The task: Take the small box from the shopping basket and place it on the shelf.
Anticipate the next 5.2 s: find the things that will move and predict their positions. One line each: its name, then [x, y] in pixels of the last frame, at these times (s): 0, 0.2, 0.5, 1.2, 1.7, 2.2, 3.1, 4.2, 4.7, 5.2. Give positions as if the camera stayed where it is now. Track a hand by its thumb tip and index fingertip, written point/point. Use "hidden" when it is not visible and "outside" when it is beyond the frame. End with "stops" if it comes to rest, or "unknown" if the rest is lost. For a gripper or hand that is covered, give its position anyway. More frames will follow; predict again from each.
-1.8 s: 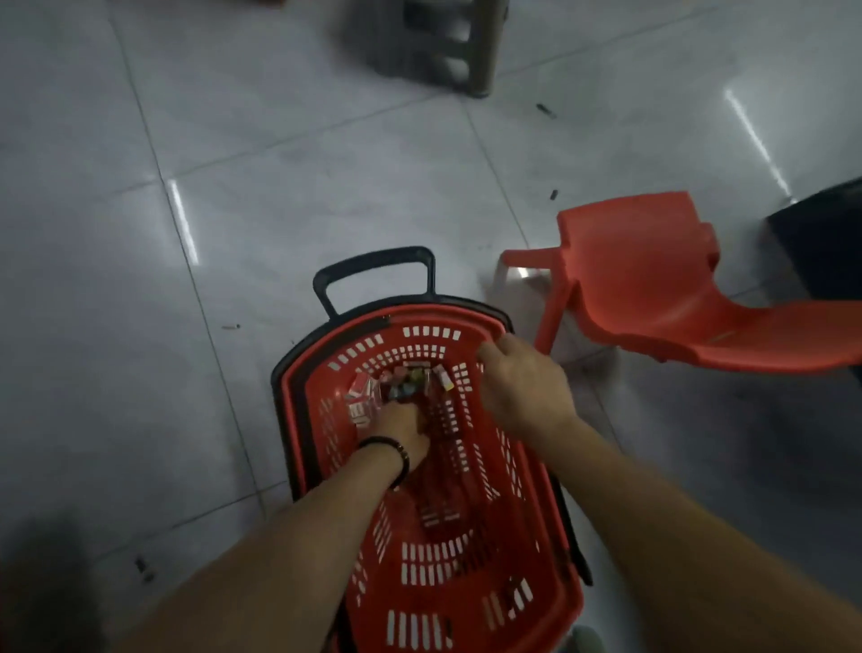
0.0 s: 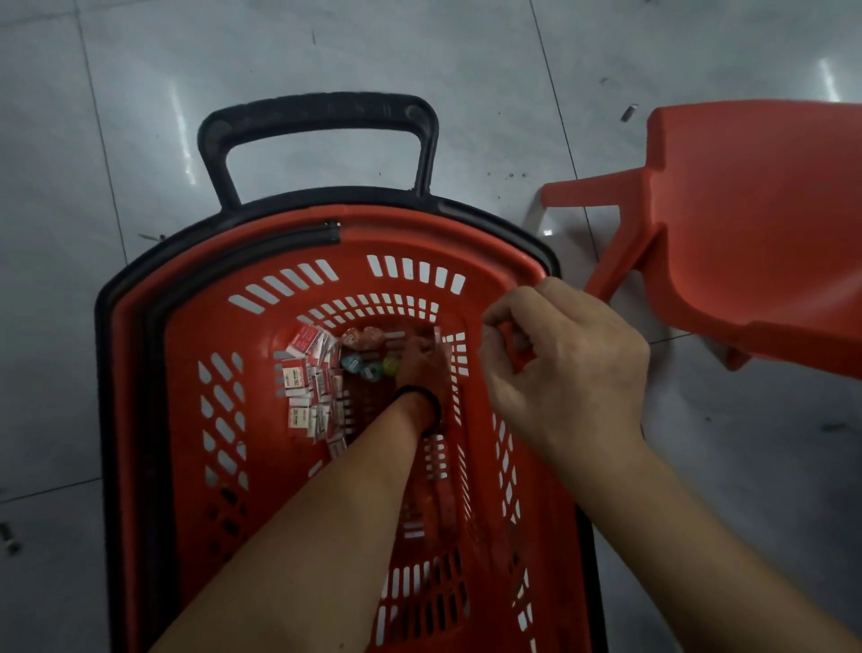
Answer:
left hand: [444, 342]/[440, 341] [418, 343]/[433, 344] [194, 406]/[233, 374] unknown
right hand: [500, 318]/[502, 325] [492, 331]/[495, 330] [371, 322]/[351, 294] unknown

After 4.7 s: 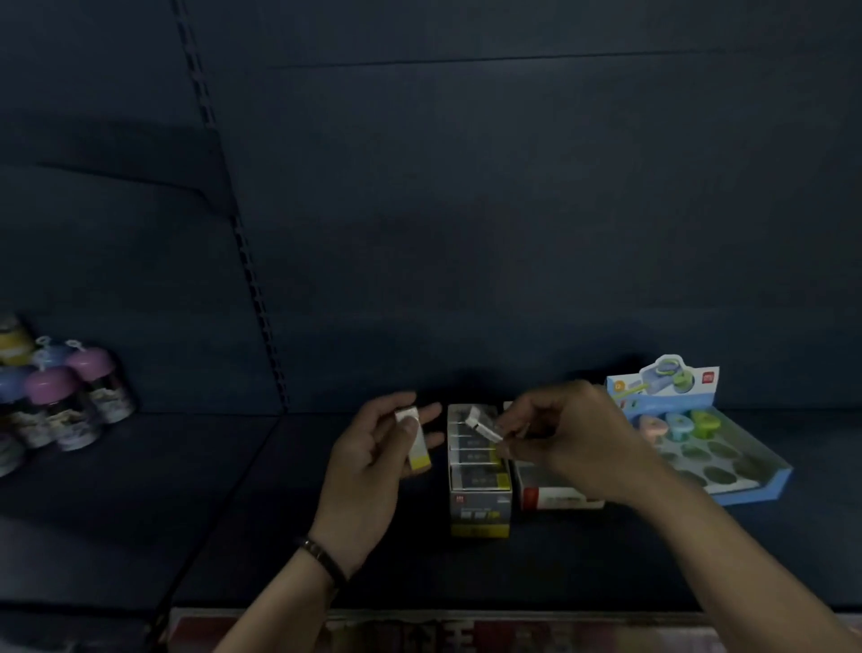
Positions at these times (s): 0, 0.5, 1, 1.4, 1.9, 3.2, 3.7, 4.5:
small grey and yellow eraser box: [485, 427] [472, 458] [477, 463] [477, 463] [477, 463] hidden hidden hidden
small grey and yellow eraser box: [414, 439] [419, 460] [427, 431] [462, 420] [474, 443] hidden hidden hidden
left hand: [408, 420]/[417, 400] [421, 446]/[431, 433] [409, 419]/[412, 411] [435, 411]/[436, 404] [461, 498]/[449, 469] unknown
right hand: [502, 446]/[503, 433] [488, 452]/[475, 454] [483, 435]/[468, 425] [470, 432]/[468, 416] [490, 440]/[482, 437] unknown

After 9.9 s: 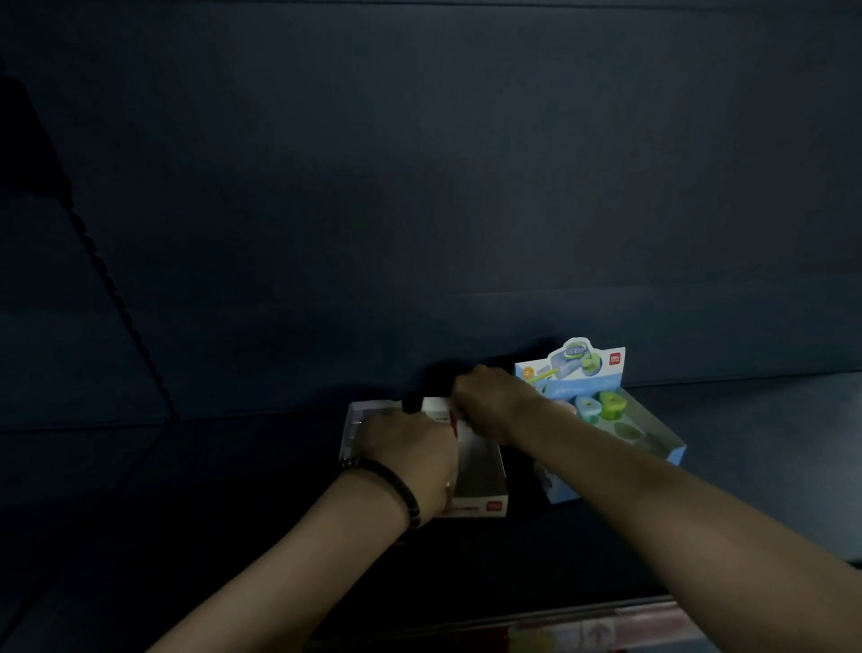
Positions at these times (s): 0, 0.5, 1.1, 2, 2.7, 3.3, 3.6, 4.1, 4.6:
small red and white eraser box: hidden hidden hidden [448, 380] [484, 375] [470, 427] [468, 425] stops
small red and white eraser box: hidden hidden hidden [429, 398] [415, 393] [421, 397] [423, 399] [427, 403] [434, 368]
left hand: [442, 474]/[432, 461] [439, 477]/[430, 463] [450, 480]/[436, 462] [448, 394]/[459, 376] [430, 390]/[457, 390] [456, 483]/[453, 484] [455, 483]/[457, 484] [425, 401]/[439, 384] [424, 371]/[430, 365]
right hand: [475, 415]/[468, 409] [468, 416]/[460, 397] [479, 413]/[472, 400] [468, 405]/[476, 377] [490, 397]/[486, 380] [477, 433]/[476, 418] [481, 423]/[478, 410] [472, 381]/[459, 374] [442, 395]/[451, 370]

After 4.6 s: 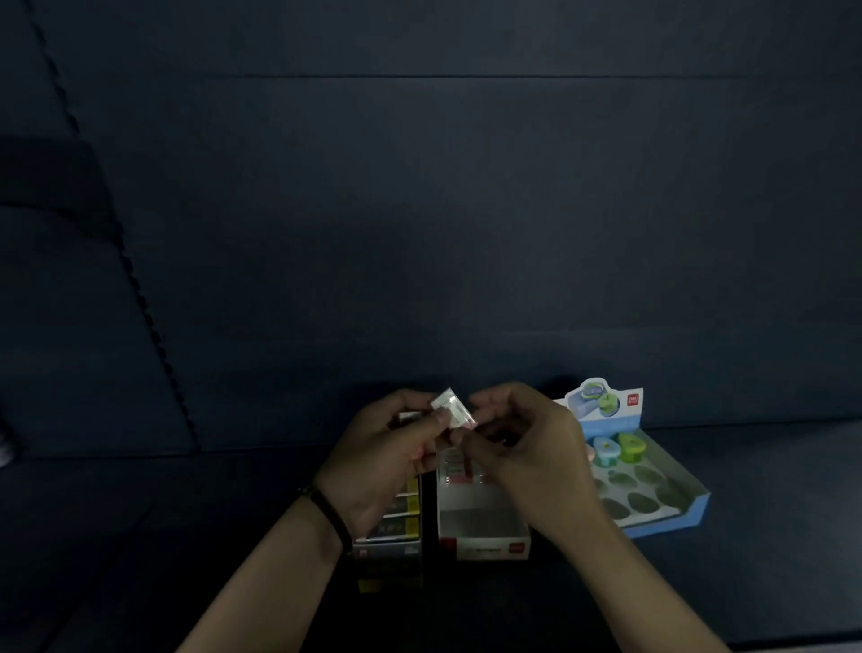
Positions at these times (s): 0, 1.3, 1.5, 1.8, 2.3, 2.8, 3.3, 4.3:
small red and white eraser box: [454, 411] [451, 486] [452, 489] [453, 484] [453, 484] [453, 484] [453, 484] hidden
small red and white eraser box: hidden hidden hidden [409, 427] [455, 413] [465, 448] [483, 477] hidden
left hand: [443, 413]/[450, 407] [455, 525]/[442, 522] [438, 496]/[456, 481] [414, 420]/[417, 405] [435, 419]/[441, 400] [449, 460]/[454, 430] [465, 531]/[472, 522] outside
right hand: [462, 438]/[471, 414] [461, 482]/[461, 489] [469, 470]/[458, 478] [484, 421]/[467, 414] [484, 412]/[472, 421] [486, 462]/[479, 442] [502, 470]/[486, 470] outside

